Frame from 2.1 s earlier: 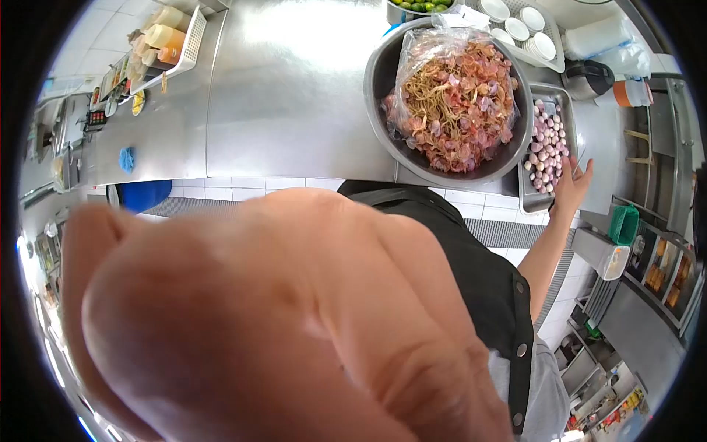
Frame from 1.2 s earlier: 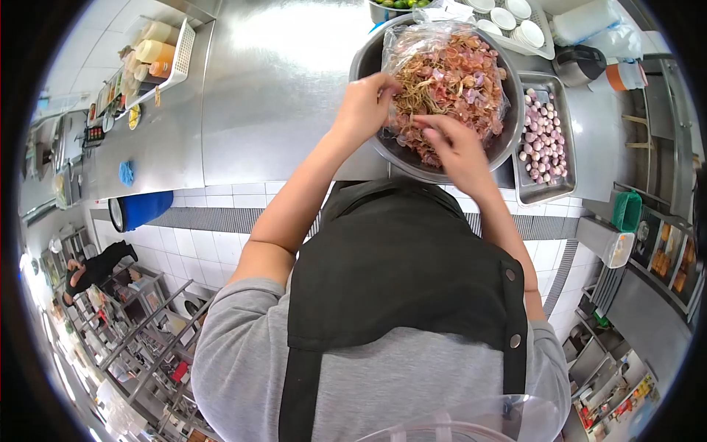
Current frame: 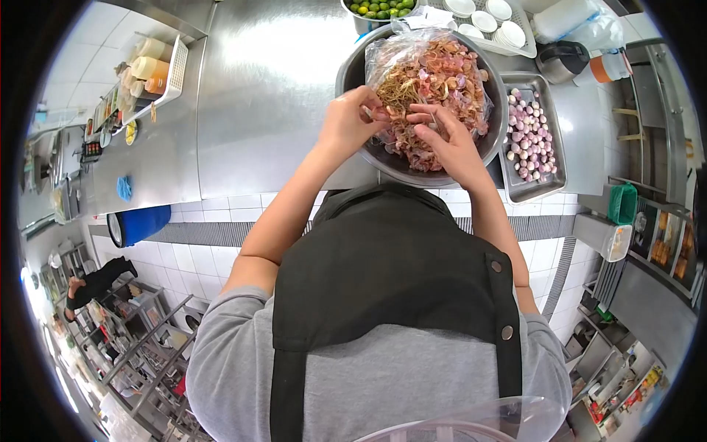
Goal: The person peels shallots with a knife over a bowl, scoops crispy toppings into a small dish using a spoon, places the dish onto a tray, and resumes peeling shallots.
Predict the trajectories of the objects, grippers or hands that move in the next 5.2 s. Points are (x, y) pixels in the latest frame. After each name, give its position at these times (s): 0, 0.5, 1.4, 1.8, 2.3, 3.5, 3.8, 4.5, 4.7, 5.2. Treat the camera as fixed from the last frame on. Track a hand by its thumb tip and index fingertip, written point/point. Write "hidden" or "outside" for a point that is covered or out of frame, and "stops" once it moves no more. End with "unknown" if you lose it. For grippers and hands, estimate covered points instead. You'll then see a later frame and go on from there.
small black-handled knife: (411, 117) (439, 108) (429, 127) (431, 127) (429, 128) (429, 110) (421, 119) (414, 124) (415, 121) (407, 118)
small shallot: (373, 113) (420, 100) (424, 115) (423, 117) (420, 119) (404, 101) (404, 104) (391, 102) (384, 103) (390, 107)
left hand: (383, 121)/(376, 106) (420, 104)/(419, 82) (418, 124)/(424, 103) (419, 125)/(423, 107) (415, 127)/(417, 110) (404, 105)/(402, 88) (402, 107)/(399, 94) (396, 107)/(394, 91) (388, 107)/(386, 93) (388, 108)/(388, 99)
right hand: (418, 126)/(415, 105) (441, 116)/(443, 88) (432, 132)/(432, 100) (435, 131)/(430, 104) (430, 125)/(421, 104) (428, 109)/(423, 88) (420, 118)/(413, 93) (412, 117)/(404, 97) (413, 111)/(406, 90) (410, 119)/(405, 94)

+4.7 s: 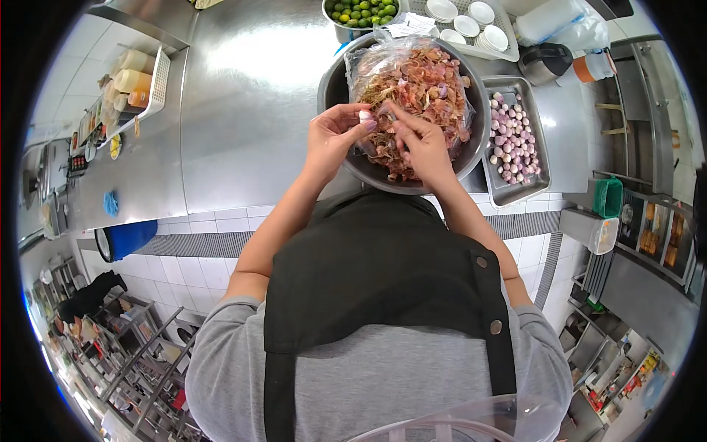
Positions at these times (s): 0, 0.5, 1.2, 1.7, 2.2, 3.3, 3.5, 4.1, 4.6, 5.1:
small black-handled knife: (398, 133) (389, 130) (402, 131) (406, 131) (409, 139) (391, 135) (392, 136) (395, 145) (411, 147) (400, 138)
small shallot: (366, 116) (372, 119) (386, 113) (380, 115) (381, 115) (376, 122) (376, 124) (378, 120) (375, 126) (384, 124)
left hand: (370, 121)/(368, 105) (370, 121)/(370, 111) (383, 119)/(387, 105) (379, 115)/(380, 108) (383, 114)/(383, 104) (372, 116)/(376, 110) (375, 119)/(375, 111) (376, 116)/(379, 110) (372, 125)/(376, 113) (382, 128)/(384, 113)
right hand: (396, 123)/(388, 102) (392, 132)/(387, 106) (401, 120)/(389, 106) (401, 122)/(389, 104) (408, 110)/(399, 97) (393, 133)/(389, 110) (390, 132)/(384, 113) (392, 128)/(385, 112) (404, 120)/(394, 108) (402, 143)/(393, 111)

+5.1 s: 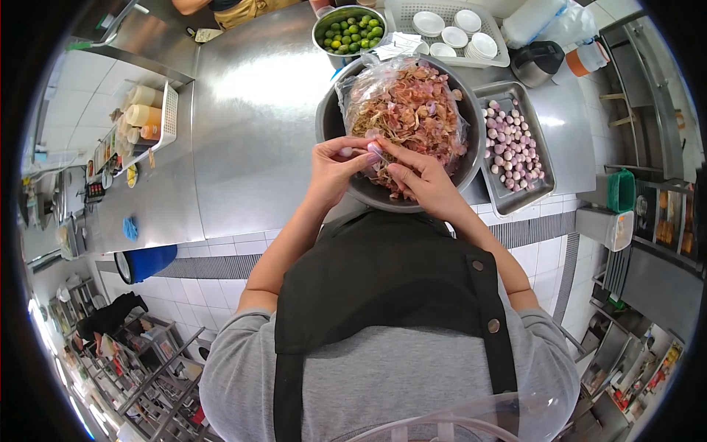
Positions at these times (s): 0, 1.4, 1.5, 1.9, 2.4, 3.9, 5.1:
small black-handled knife: (389, 161) (441, 177) (471, 172) (534, 182) (407, 141) (403, 155) (405, 149)
small shallot: (373, 149) (449, 153) (478, 148) hidden hidden hidden hidden
left hand: (372, 153)/(372, 139) (441, 153)/(451, 146) (421, 140)/(429, 128) (331, 157)/(346, 152) (363, 163)/(353, 159) (388, 150)/(388, 132) (385, 145)/(380, 133)
right hand: (390, 166)/(381, 136) (472, 138)/(450, 127) (497, 139)/(476, 126) (543, 154)/(531, 145) (381, 152)/(374, 152) (397, 159)/(398, 126) (402, 154)/(386, 128)

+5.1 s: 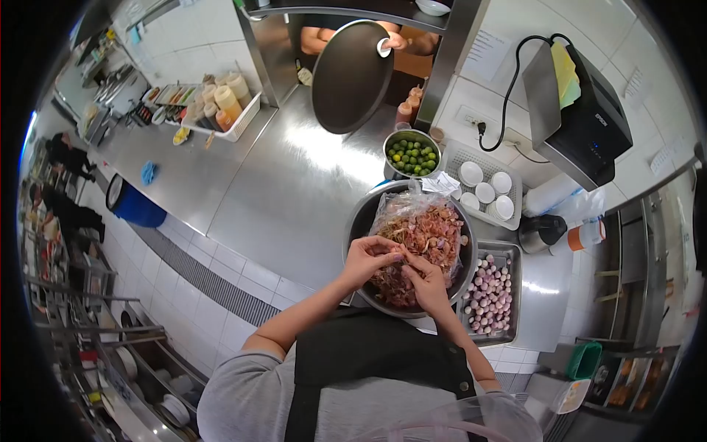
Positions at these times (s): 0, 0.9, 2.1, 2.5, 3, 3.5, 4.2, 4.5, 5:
small black-handled knife: (405, 265) (433, 233) (467, 266) (467, 266) hidden hidden hidden hidden hidden
small shallot: (397, 253) (366, 235) hidden hidden hidden hidden hidden hidden hidden
small white dish: (503, 207) (503, 207) hidden (494, 180) (289, 123) (156, 163) (155, 132) stops
left hand: (397, 253)/(397, 243) (364, 234)/(366, 227) (200, 224)/(200, 223) (211, 303)/(211, 302) (159, 229)/(157, 226) (150, 168)/(150, 164) (165, 134)/(154, 129) stops
right hand: (405, 265)/(403, 242) (427, 233)/(434, 215) (483, 186)/(492, 173) (484, 183)/(493, 173) (308, 123)/(304, 105) (161, 168)/(159, 164) (175, 92)/(179, 86) (176, 84)/(178, 77) (181, 81)/(182, 83)

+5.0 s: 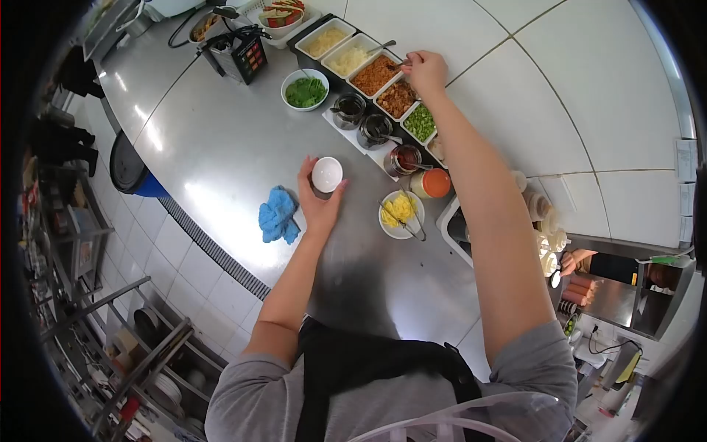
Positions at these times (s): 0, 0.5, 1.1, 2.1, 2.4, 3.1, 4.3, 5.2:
small white dish: (326, 173) (311, 89) (369, 69) (347, 71) (362, 72) (349, 77) (540, 397) (537, 304)
metal spoon: (395, 66) (402, 75) (394, 59) (400, 67) (382, 59) (395, 66) hidden hidden
left hand: (346, 180)/(308, 155) (329, 96)/(288, 62) (376, 84)/(355, 33) (356, 84)/(331, 35) (371, 85)/(346, 34) (360, 97)/(335, 31) (528, 399)/(563, 383) (534, 313)/(550, 287)
right hand: (408, 50)/(404, 55) (421, 68)/(417, 67) (414, 46)/(407, 50) (422, 59)/(417, 62) (403, 46)/(397, 49) (399, 57)/(401, 60) (539, 397)/(542, 396) (423, 411)/(422, 413)

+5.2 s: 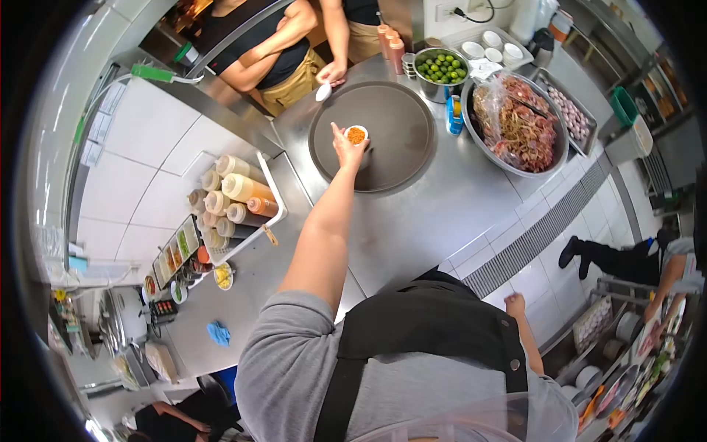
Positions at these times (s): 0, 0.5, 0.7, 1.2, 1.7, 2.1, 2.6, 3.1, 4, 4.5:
small black-handled knife: (531, 108) (531, 108) (531, 108) (531, 108) (524, 105) (552, 109) (543, 97) (546, 110) (537, 135) (533, 137)
left hand: (369, 138)/(332, 121) (464, 279)/(472, 251) (467, 244)/(475, 224) (547, 220)/(553, 202) (510, 149)/(508, 142) (510, 133)/(507, 128) (508, 138)/(506, 138) (505, 152)/(498, 149) (532, 135)/(523, 124) (531, 136)/(524, 127)
right hand: (505, 296)/(508, 298) (520, 326)/(520, 327) (563, 274)/(565, 280) (570, 173)/(573, 176) (530, 109)/(528, 99) (559, 117)/(559, 110) (552, 107)/(552, 105) (554, 119)/(549, 111) (540, 136)/(525, 121) (538, 136)/(525, 126)

